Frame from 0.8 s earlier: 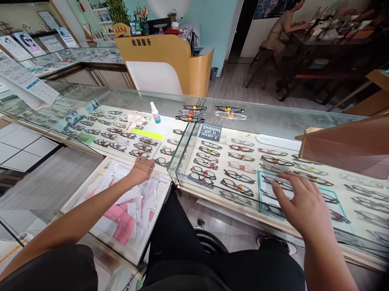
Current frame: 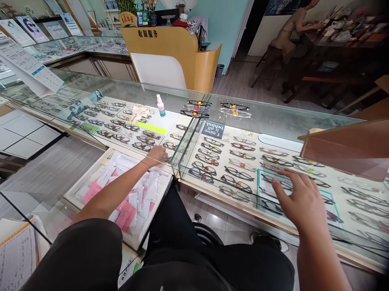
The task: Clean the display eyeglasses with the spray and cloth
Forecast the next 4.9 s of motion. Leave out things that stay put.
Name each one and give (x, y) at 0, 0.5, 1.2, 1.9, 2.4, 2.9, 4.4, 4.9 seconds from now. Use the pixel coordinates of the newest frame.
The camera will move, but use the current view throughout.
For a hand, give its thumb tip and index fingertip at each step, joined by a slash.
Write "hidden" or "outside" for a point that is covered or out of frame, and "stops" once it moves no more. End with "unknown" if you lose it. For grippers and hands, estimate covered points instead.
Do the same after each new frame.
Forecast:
left hand: (165, 158)/(165, 159) (169, 150)/(170, 150) (170, 149)/(171, 151) (173, 144)/(176, 143) (176, 144)/(179, 142) (176, 146)/(177, 145) (183, 139)/(186, 135) (162, 179)/(167, 178)

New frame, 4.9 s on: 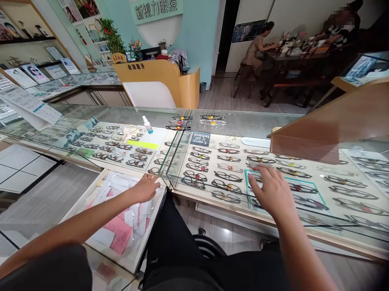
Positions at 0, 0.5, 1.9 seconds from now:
bunch of dark eyeglasses with red and orange tags: (178, 126) (178, 126) (170, 145)
left hand: (155, 192)/(159, 190) (173, 138)/(172, 138) (168, 146)/(168, 145)

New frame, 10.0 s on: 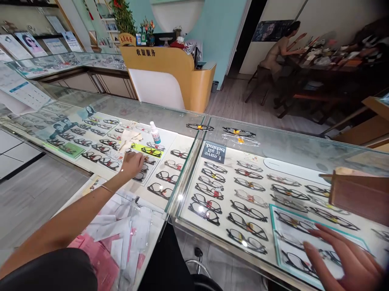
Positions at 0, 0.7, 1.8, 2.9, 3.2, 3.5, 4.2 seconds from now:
black eyeglasses with orange tag: (200, 127) (200, 127) (203, 126) (198, 132) (196, 134) (178, 164) (143, 269)
left hand: (143, 158)/(142, 162) (176, 260)/(147, 264) (202, 137)/(200, 131) unknown
right hand: (307, 247)/(306, 233) (308, 244)/(301, 227) (310, 242)/(303, 229) (310, 241)/(302, 228) (308, 241)/(301, 226) stops

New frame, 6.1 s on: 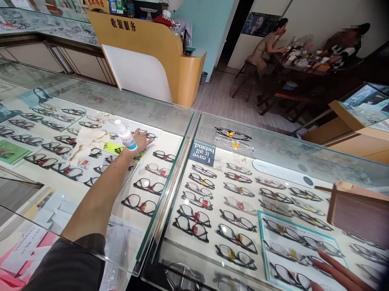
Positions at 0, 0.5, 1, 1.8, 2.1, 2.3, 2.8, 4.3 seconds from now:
bunch of black and clear eyeglasses: (234, 139) (234, 139) (234, 139) (234, 139) (239, 138) (237, 138) (239, 139) (127, 183)
left hand: (153, 139)/(148, 141) (138, 173)/(136, 178) outside (249, 147)/(241, 146) (236, 142)/(231, 140) (232, 142)/(228, 139) (237, 148)/(231, 143) (121, 201)/(125, 200)

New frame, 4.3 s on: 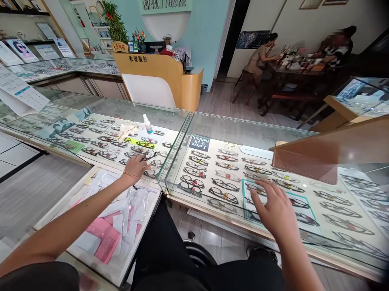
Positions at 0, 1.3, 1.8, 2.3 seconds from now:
bunch of black and clear eyeglasses: (148, 157) (177, 131) (179, 135) (179, 135)
left hand: (145, 167)/(146, 168) (175, 137)/(177, 136) (180, 137)/(180, 138) (181, 137)/(180, 140)

